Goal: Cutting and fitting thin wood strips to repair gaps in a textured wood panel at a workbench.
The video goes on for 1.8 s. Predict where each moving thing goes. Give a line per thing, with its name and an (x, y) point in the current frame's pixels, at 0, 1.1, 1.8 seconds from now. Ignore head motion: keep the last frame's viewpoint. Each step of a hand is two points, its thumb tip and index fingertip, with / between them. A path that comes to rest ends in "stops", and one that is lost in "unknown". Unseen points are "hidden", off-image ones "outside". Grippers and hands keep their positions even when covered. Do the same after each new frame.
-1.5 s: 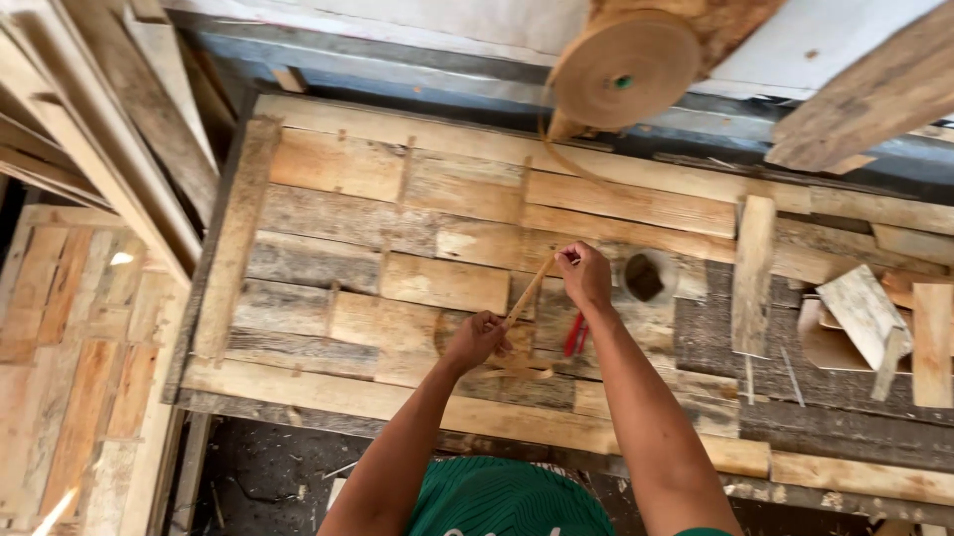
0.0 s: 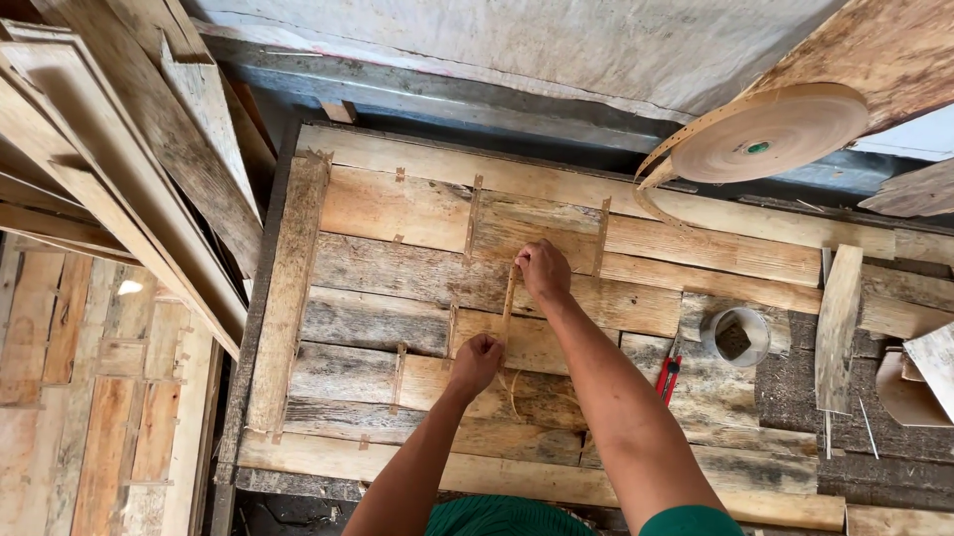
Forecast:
left hand: (502, 342)/(500, 353) (502, 344)/(501, 356) (497, 301)/(493, 283)

